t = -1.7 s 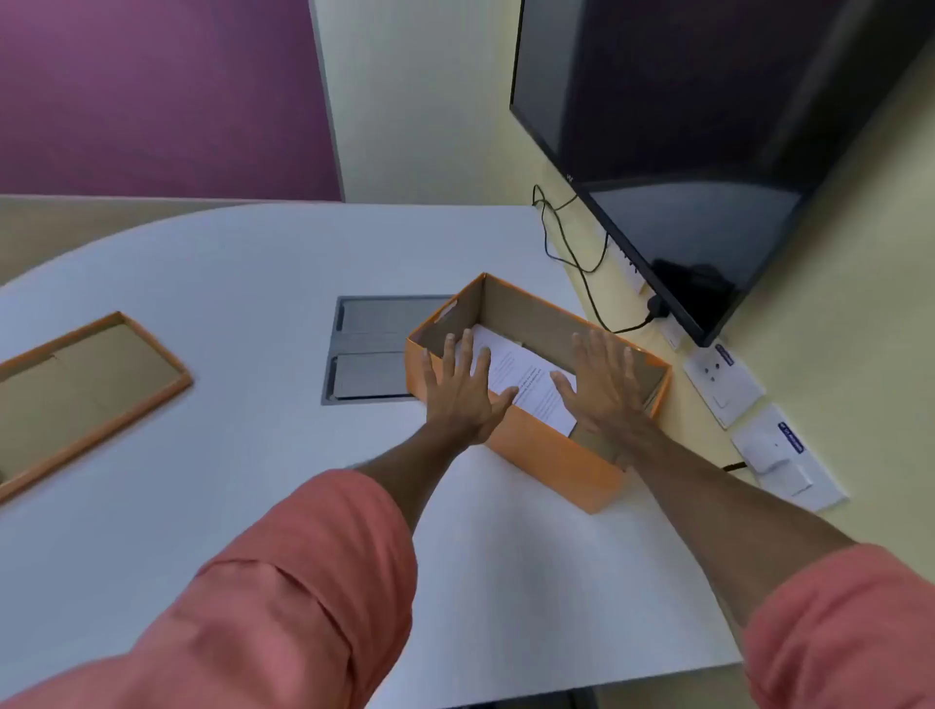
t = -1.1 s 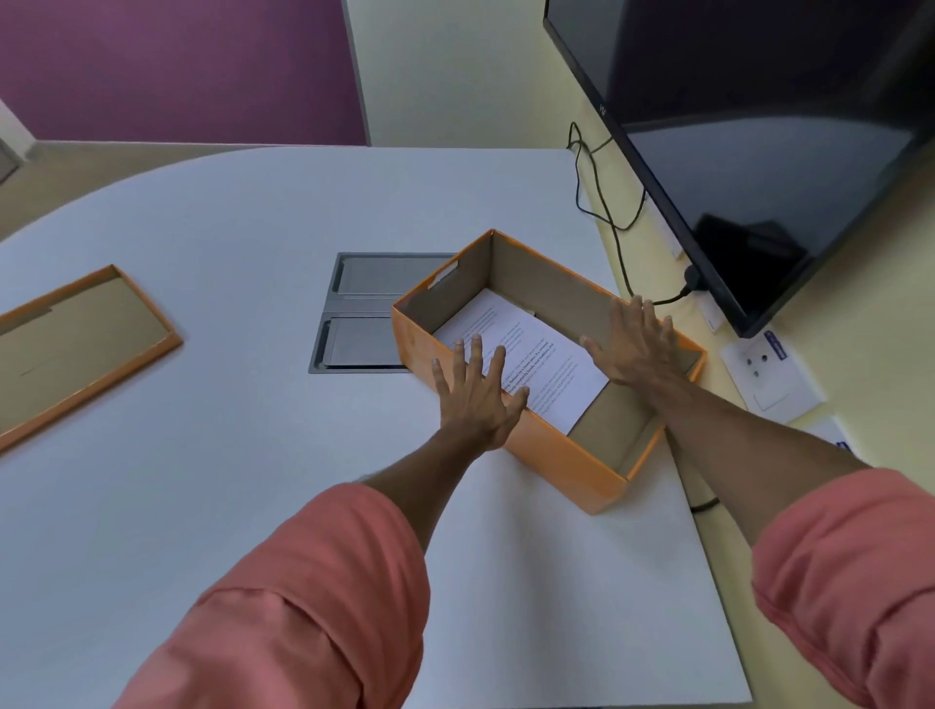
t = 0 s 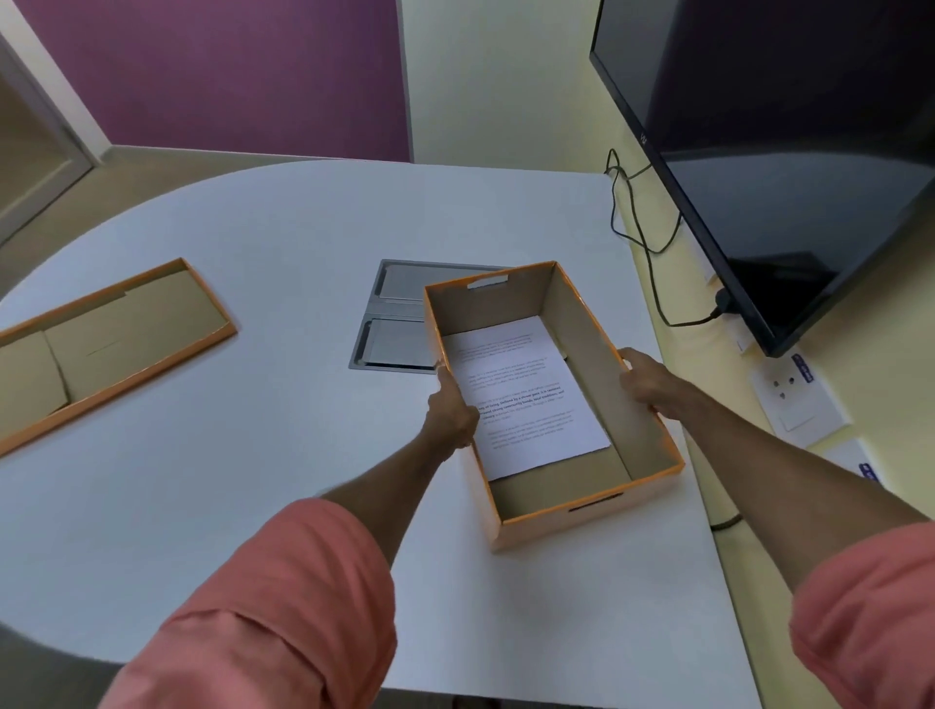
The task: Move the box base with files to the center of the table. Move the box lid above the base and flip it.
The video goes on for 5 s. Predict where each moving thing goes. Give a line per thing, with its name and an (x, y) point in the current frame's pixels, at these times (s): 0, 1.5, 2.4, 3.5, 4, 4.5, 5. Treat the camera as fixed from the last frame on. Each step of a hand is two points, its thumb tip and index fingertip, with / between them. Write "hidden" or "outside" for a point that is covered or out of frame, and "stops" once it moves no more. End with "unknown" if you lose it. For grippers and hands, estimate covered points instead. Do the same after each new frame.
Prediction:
orange cardboard box base with papers: (546, 402) (448, 456) (452, 418) stops
orange cardboard box lid: (102, 348) (102, 348) (102, 348) (102, 348) (102, 348) (122, 359) (153, 386)
left hand: (478, 403)/(458, 370) (311, 451)/(313, 406) (232, 399)/(213, 352) outside (39, 377)/(43, 354) (68, 398)/(65, 370) (97, 419)/(110, 387)
right hand: (627, 375)/(613, 361) (494, 482)/(493, 462) (323, 391)/(375, 345) (25, 356)/(84, 319) (54, 380)/(102, 352) (103, 398)/(129, 369) (168, 396)/(171, 369)

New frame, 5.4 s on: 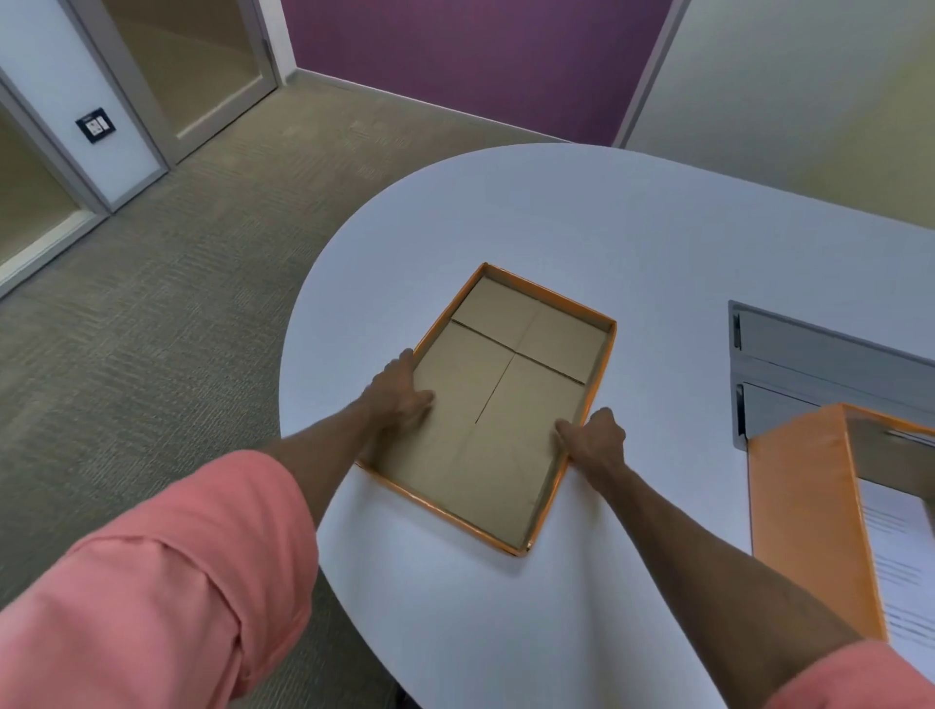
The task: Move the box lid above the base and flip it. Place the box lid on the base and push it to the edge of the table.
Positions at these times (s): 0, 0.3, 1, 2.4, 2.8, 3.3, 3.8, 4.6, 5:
orange cardboard box lid: (492, 402) (503, 409) (705, 397) outside outside outside outside outside outside
left hand: (433, 393)/(410, 358) (417, 402)/(418, 374) (615, 400)/(619, 348) outside outside outside outside (898, 557)/(868, 545) (916, 589)/(874, 574)
right hand: (561, 428)/(587, 426) (593, 451)/(590, 430) (855, 446)/(844, 412) outside outside outside outside outside outside

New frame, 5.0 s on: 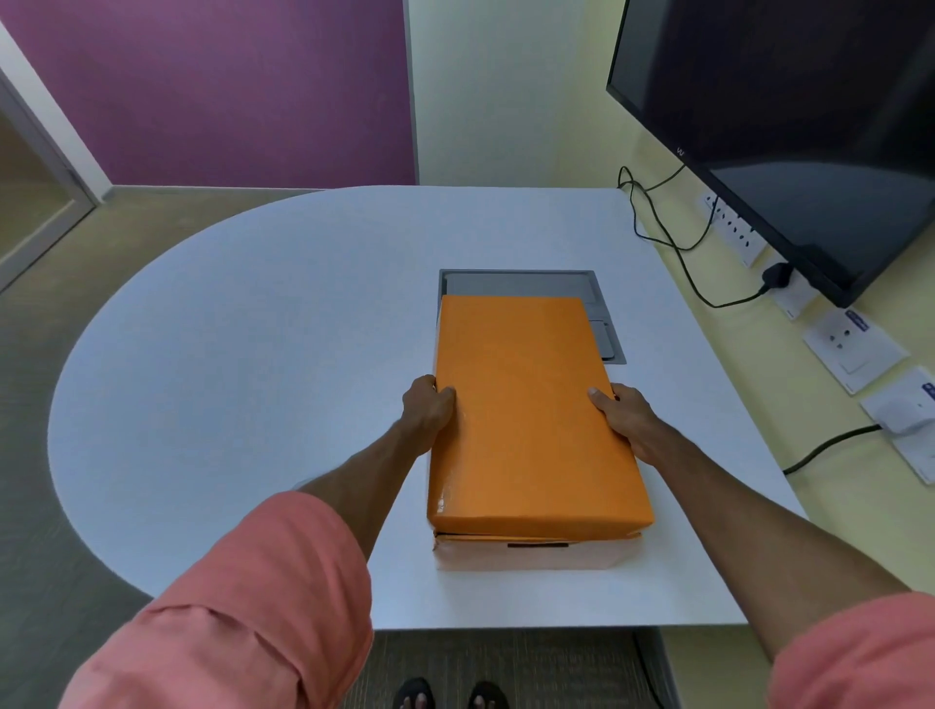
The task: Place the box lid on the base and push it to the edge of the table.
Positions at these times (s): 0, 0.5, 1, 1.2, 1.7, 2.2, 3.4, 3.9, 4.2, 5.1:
orange cardboard box base with papers: (533, 554) (533, 554) (533, 554) (533, 554) (533, 554) (533, 554) (533, 554) (525, 563) (567, 563) (786, 598)
orange cardboard box lid: (529, 412) (534, 417) (529, 421) (526, 422) (525, 420) (525, 421) (528, 422) (534, 427) (573, 425) (733, 455)
left hand: (447, 389)/(445, 394) (467, 401)/(453, 391) (464, 415)/(437, 392) (460, 418)/(432, 394) (463, 419)/(435, 395) (499, 367)/(476, 336) (477, 394)/(435, 357) (475, 408)/(454, 384) (516, 401)/(492, 377) (672, 431)/(630, 408)
right hand: (589, 388)/(592, 393) (597, 410)/(617, 398) (606, 418)/(620, 401) (601, 420)/(619, 403) (595, 421)/(617, 401) (534, 361)/(556, 330) (559, 385)/(604, 348) (578, 425)/(598, 405) (626, 423)/(641, 403) (785, 450)/(784, 424)

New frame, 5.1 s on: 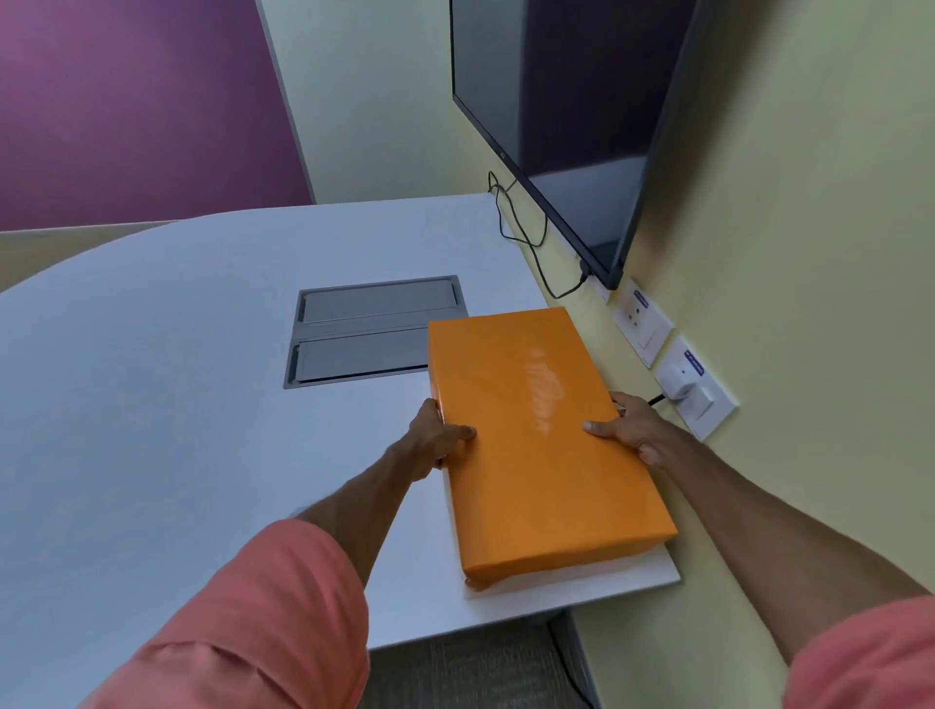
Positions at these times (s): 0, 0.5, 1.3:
orange cardboard box base with papers: (562, 576) (592, 579) (585, 580)
left hand: (476, 428)/(447, 409) (506, 432)/(475, 410) (473, 403)/(439, 375)
right hand: (578, 430)/(588, 404) (566, 425)/(599, 382) (544, 398)/(576, 365)

